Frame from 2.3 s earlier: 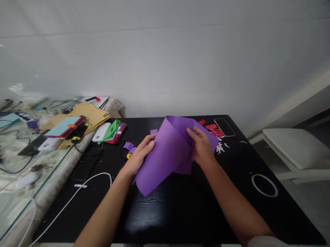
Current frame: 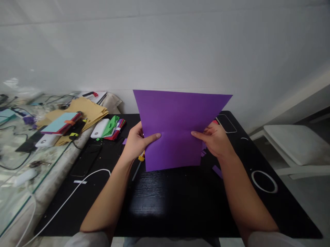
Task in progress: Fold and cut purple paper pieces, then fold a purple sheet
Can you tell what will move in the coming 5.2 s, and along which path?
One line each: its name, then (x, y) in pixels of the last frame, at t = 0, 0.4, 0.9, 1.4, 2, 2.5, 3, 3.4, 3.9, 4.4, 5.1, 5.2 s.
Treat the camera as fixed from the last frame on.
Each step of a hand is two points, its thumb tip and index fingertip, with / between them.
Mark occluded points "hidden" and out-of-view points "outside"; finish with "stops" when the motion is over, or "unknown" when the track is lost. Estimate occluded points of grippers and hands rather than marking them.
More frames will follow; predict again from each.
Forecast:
purple paper sheet: (176, 130) (178, 146) (178, 147) (172, 142) (167, 150) (167, 154) (167, 146) (171, 153) (180, 158) (179, 162) stops
left hand: (161, 135)/(157, 124) (157, 134)/(158, 130) (150, 132)/(154, 130) (143, 142)/(154, 126) (146, 149)/(163, 133) (171, 143)/(168, 139) (165, 137)/(160, 129) (163, 139)/(159, 130) (173, 151)/(182, 142) (169, 147)/(176, 141) stops
right hand: (190, 132)/(195, 122) (198, 128)/(198, 127) (209, 113)/(194, 120) (192, 129)/(192, 123) (187, 137)/(184, 129) (181, 141)/(179, 131) (186, 132)/(187, 127) (187, 132)/(189, 128) (179, 147)/(181, 141) (179, 145)/(182, 140) stops

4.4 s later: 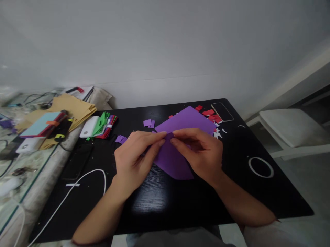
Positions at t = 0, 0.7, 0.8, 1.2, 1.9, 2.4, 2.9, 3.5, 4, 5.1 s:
purple paper sheet: (171, 159) (172, 156) (172, 157) (173, 157) (171, 154) (172, 153) (171, 153) (170, 155) (172, 157) (178, 150)
left hand: (161, 143)/(167, 136) (162, 145)/(169, 137) (162, 144)/(169, 136) (162, 145)/(168, 137) (162, 145)/(169, 137) (164, 145)/(169, 136) (164, 144)/(169, 137) (163, 144)/(168, 137) (165, 146)/(171, 138) (150, 127)/(148, 125)
right hand: (171, 140)/(174, 135) (172, 138)/(175, 132) (173, 138)/(175, 133) (174, 138)/(175, 134) (175, 137)/(175, 134) (173, 137)/(173, 133) (174, 140)/(172, 136) (174, 139)/(172, 136) (171, 141)/(169, 137) (197, 117)/(196, 116)

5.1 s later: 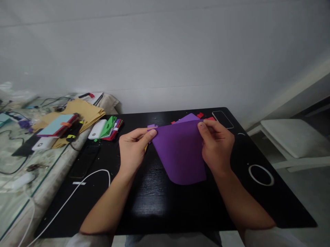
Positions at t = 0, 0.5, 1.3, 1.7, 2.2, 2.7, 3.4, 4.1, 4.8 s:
purple paper sheet: (180, 152) (180, 149) (175, 154) (171, 189) (174, 149) (169, 166) (162, 153) (170, 151) (169, 150)
left hand: (156, 130)/(154, 129) (151, 127)/(156, 130) (157, 131)/(155, 136) (176, 153)/(169, 160) (157, 142)/(152, 146) (165, 144)/(162, 148) (163, 138)/(159, 127) (167, 142)/(170, 134) (166, 140)/(166, 132)
right hand: (198, 123)/(197, 123) (196, 122)/(196, 123) (195, 123)/(194, 124) (173, 149)/(172, 148) (192, 122)/(192, 125) (167, 154)/(166, 139) (175, 142)/(175, 127) (176, 138)/(174, 133) (174, 140)/(172, 135)

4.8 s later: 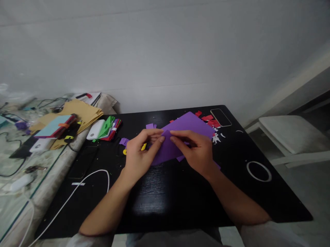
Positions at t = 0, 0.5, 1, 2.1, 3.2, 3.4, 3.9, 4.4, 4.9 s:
purple paper sheet: (166, 148) (159, 147) (158, 148) (158, 146) (176, 172) (173, 170) (174, 186) (173, 185) (171, 184)
left hand: (163, 139)/(163, 131) (149, 130)/(149, 131) (141, 126)/(140, 128) (138, 124)/(137, 126) (167, 145)/(162, 150) (160, 143)/(155, 148) (156, 164)/(153, 169) (169, 187)/(170, 172) (170, 185)/(171, 171)
right hand: (172, 138)/(169, 133) (174, 139)/(174, 130) (178, 133)/(182, 127) (177, 129)/(179, 130) (167, 152)/(169, 153) (173, 151)/(174, 153) (191, 163)/(191, 163) (179, 187)/(172, 180) (175, 184)/(168, 172)

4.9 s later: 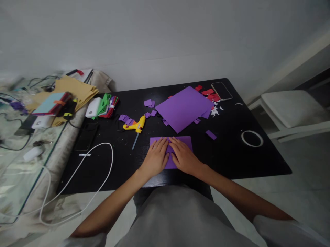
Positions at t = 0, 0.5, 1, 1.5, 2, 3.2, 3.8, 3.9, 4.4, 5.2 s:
left hand: (168, 154)/(169, 142) (170, 150)/(170, 139) (173, 149)/(170, 137) (162, 150)/(158, 138) (160, 150)/(157, 138) (161, 150)/(156, 138) (161, 150)/(156, 139) (161, 150)/(157, 138) (165, 149)/(164, 136) (164, 151)/(160, 138)
right hand: (173, 153)/(167, 143) (174, 152)/(168, 142) (180, 149)/(179, 142) (180, 150)/(178, 143) (162, 150)/(160, 142) (183, 146)/(181, 139) (171, 147)/(168, 141) (177, 146)/(174, 140) (185, 145)/(182, 139) (185, 145)/(182, 140)

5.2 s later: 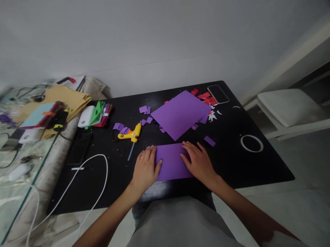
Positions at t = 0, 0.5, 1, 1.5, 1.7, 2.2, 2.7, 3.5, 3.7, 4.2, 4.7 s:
purple paper sheet: (170, 162) (169, 162) (169, 163) (170, 162) (170, 166) (147, 106) (146, 116) (151, 114) (152, 115) (151, 119) (148, 117)
left hand: (161, 160)/(157, 147) (153, 159)/(146, 146) (150, 159)/(146, 148) (159, 154)/(160, 148) (170, 152)/(172, 141) (132, 103)/(131, 98) (132, 117)/(133, 121) (130, 104)/(129, 107) (131, 105)/(130, 108) (126, 103)/(128, 106) (125, 102)/(125, 105)
right hand: (183, 153)/(180, 147) (183, 151)/(180, 145) (184, 153)/(181, 148) (184, 153)/(179, 146) (184, 151)/(177, 150) (194, 85)/(185, 91) (171, 103)/(172, 95) (174, 96)/(174, 98) (176, 95)/(174, 99) (174, 97)/(173, 102) (170, 103)/(171, 105)

